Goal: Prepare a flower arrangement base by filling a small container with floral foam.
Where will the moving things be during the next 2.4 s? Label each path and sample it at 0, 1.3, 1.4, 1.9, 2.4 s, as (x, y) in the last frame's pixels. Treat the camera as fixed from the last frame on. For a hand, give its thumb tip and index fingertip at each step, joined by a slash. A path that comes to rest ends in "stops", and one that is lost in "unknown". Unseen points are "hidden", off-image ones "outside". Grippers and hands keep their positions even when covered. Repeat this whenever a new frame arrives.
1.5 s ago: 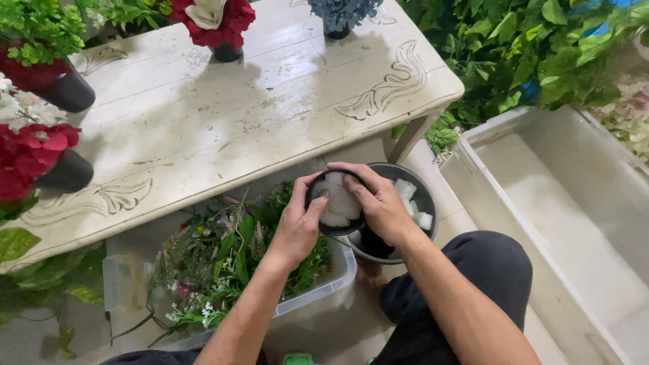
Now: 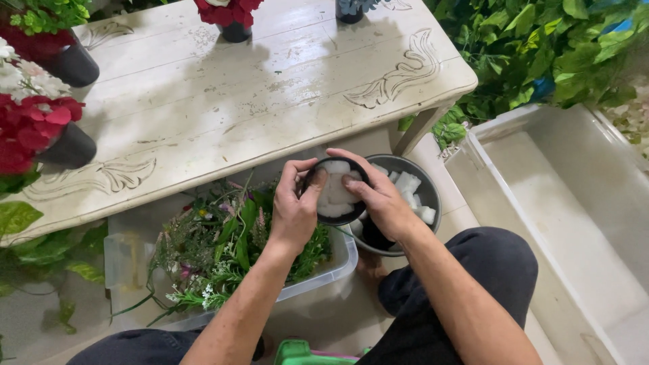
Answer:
right hand: (340, 180)/(327, 153) (350, 181)/(339, 149) stops

